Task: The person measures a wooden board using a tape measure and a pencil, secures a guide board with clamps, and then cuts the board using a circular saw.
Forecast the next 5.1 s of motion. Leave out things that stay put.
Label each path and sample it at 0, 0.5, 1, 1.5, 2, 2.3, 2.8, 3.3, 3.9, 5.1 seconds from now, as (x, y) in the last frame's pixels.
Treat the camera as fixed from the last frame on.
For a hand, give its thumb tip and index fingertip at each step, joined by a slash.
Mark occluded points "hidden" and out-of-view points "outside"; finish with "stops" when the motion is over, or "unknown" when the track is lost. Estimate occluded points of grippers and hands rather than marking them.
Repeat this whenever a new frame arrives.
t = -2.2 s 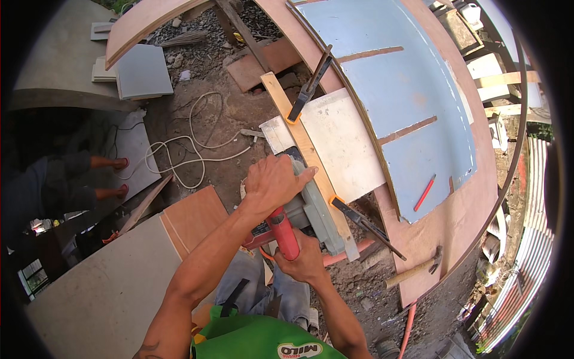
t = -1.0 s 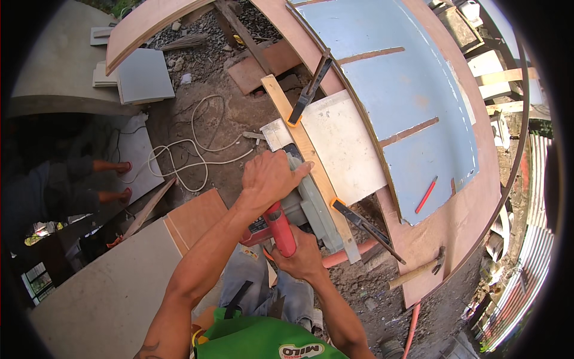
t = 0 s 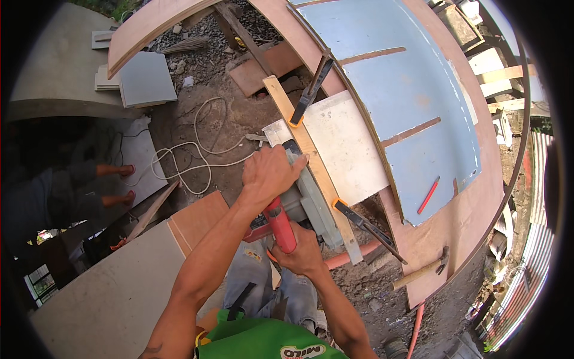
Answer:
red and grey circular saw: (287, 206) (285, 202) (282, 195) (279, 188) (276, 182) (273, 178) (270, 173) (267, 166) (263, 159) (208, 137)
left hand: (304, 160)/(276, 164) (302, 156)/(273, 158) (299, 150)/(270, 153) (295, 143)/(266, 147) (292, 137)/(264, 140) (291, 133)/(263, 137) (289, 128)/(259, 132) (286, 121)/(256, 126) (281, 115)/(254, 118) (216, 103)/(182, 115)
right hand: (275, 244)/(280, 230) (273, 240)/(279, 226) (269, 235)/(275, 220) (265, 229)/(271, 213) (262, 223)/(268, 207) (260, 218)/(266, 203) (257, 213)/(262, 197) (253, 205)/(259, 191) (249, 197)/(256, 184) (192, 191)/(199, 168)

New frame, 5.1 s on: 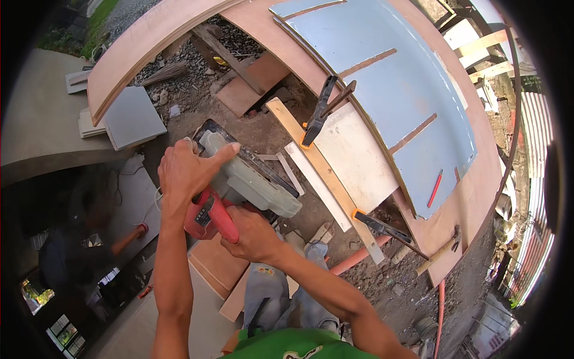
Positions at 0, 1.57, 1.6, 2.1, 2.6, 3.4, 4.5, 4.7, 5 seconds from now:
red and grey circular saw: (231, 184) (332, 167) (332, 168) (327, 171) (326, 171) (326, 171) hidden hidden hidden
brown plywood offcut strip: hidden (308, 168) (308, 168) (308, 168) (311, 161) (290, 174) (297, 230) (343, 263) (358, 333)
white offcut strip: (291, 173) (291, 173) (291, 173) (291, 173) (291, 173) (291, 173) (295, 197) (340, 231) (356, 318)
left hand: (232, 147)/(194, 162) (270, 280)/(249, 269) (271, 281)/(249, 270) (272, 276)/(253, 268) (267, 274)/(250, 265) (265, 277)/(250, 266) (299, 212)/(302, 207) (361, 275)/(354, 258) (353, 327)/(354, 310)
right hand: (224, 237)/(225, 213) (331, 171)/(334, 168) (332, 172)/(334, 169) (323, 181)/(330, 175) (308, 162)/(313, 157) (286, 172)/(294, 165) (303, 269)/(320, 242) (333, 308)/(354, 290) (325, 342)/(330, 341)

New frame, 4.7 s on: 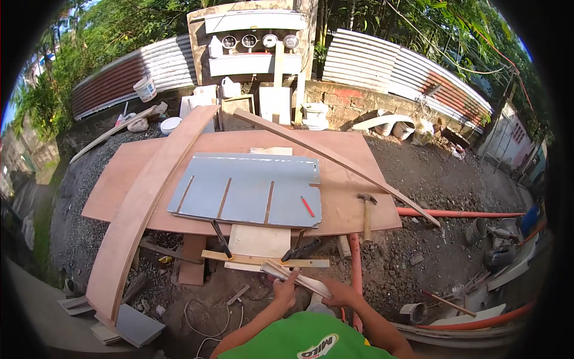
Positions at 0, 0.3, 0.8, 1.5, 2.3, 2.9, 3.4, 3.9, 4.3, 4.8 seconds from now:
brown plywood offcut strip: (294, 280) (383, 300) hidden hidden hidden hidden hidden hidden hidden hidden
white offcut strip: (296, 277) (380, 299) hidden hidden hidden hidden hidden hidden hidden hidden
red pencil: (308, 206) (308, 206) (308, 206) (308, 206) (305, 207) (354, 222) hidden hidden hidden hidden
black and orange bar clamp: (300, 250) (300, 250) (300, 250) (300, 250) (300, 250) (300, 250) (300, 250) (295, 258) (295, 258) (350, 224)
left hand: (298, 271)/(293, 272) (337, 293)/(333, 290) (231, 287)/(230, 290) (395, 243)/(382, 206) (305, 271)/(285, 271) (277, 284)/(267, 285) (282, 292)/(275, 295) (271, 263)/(264, 276) (274, 265)/(266, 280) (275, 265)/(260, 282)
right hand: (322, 302)/(322, 285) (370, 327)/(376, 323) (375, 332)/(378, 334) (353, 153)/(351, 157) (310, 217)/(314, 216) (361, 239)/(371, 218) (361, 200)/(342, 183) (304, 263)/(303, 260) (305, 263)/(302, 260) (361, 233)/(356, 219)

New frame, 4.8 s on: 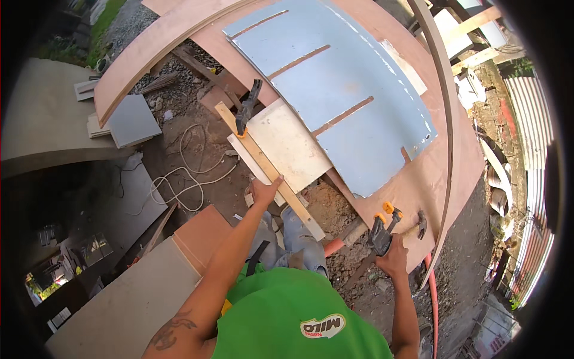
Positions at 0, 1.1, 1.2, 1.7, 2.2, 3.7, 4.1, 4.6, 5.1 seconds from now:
black and orange bar clamp: (381, 235) (400, 197) stops
black and orange bar clamp: (248, 108) (255, 111) (254, 109) (250, 109) (248, 108) (208, 72) (295, 123) (385, 225) (390, 223)
wooden guide strip: (269, 170) (258, 157) (261, 158) (270, 170) (269, 170) (261, 194) (359, 245) (422, 231) (425, 222)
left hand: (282, 179)/(255, 177) (265, 106)/(261, 117) (265, 110)/(259, 119) (258, 112)/(255, 111) (254, 108)/(253, 108) (217, 66)/(215, 66) (288, 147)/(306, 123) (378, 236)/(393, 224) (343, 198)/(335, 192)
right hand: (375, 256)/(390, 239) (240, 149)/(265, 141) (243, 154)/(269, 147) (286, 218)/(308, 211) (293, 220)/(304, 212) (292, 243)/(301, 236) (297, 277)/(305, 282) (385, 247)/(389, 252) (350, 242)/(348, 240)

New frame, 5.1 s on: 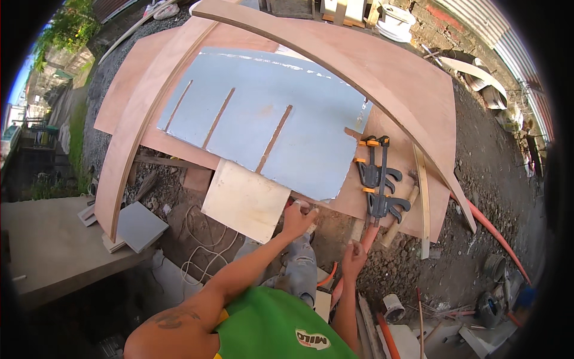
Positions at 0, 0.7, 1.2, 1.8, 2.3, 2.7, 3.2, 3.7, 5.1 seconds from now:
cream-white wooden board: (247, 199) (245, 197) (248, 199) (231, 210) (214, 213) (140, 256) (58, 191) (190, 129) (251, 137)
light blue slotted panel: (265, 117) (266, 111) (262, 112) (261, 104) (262, 109) (265, 110) (255, 116) (300, 154) (300, 154)
left hand: (317, 210)/(308, 208) (276, 252)/(272, 225) (270, 241)/(246, 238) (221, 266)/(223, 267) (171, 271)/(174, 264) (85, 311)/(92, 305) (28, 221)/(29, 215) (141, 81)/(147, 87) (203, 266)/(203, 263)
right hand: (351, 243)/(351, 242) (344, 178)/(345, 182) (343, 171)/(338, 172) (350, 155)/(347, 162) (354, 151)/(350, 157) (344, 161)/(346, 170) (319, 187)/(332, 195) (200, 219)/(203, 212) (367, 248)/(373, 250)

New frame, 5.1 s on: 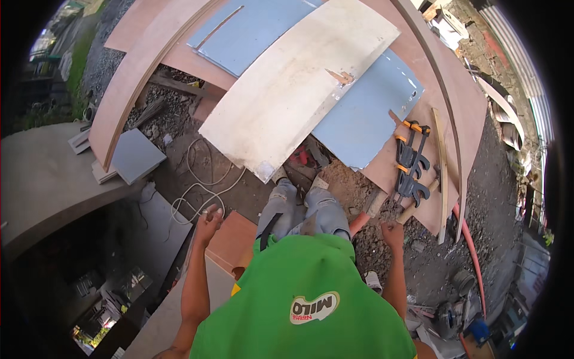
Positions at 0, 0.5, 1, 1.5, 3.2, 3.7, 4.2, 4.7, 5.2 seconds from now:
yellow tape measure: hidden hidden hidden hidden (335, 174) (319, 154) (290, 153) (276, 171) (275, 174)
left hand: (216, 208)/(213, 205) (249, 272)/(253, 272) (271, 267)/(267, 268) (253, 253)/(248, 250) (325, 156)/(322, 148) (327, 159)/(322, 153) (297, 154)/(294, 157) (281, 172)/(279, 176) (282, 171)/(278, 176)
right hand: (383, 221)/(387, 225) (391, 210)/(393, 210) (372, 174)/(373, 177) (342, 185)/(347, 187) (335, 154)/(335, 164) (368, 113)/(368, 121) (363, 80)/(361, 92) (382, 57)/(382, 66) (378, 48)/(382, 52)

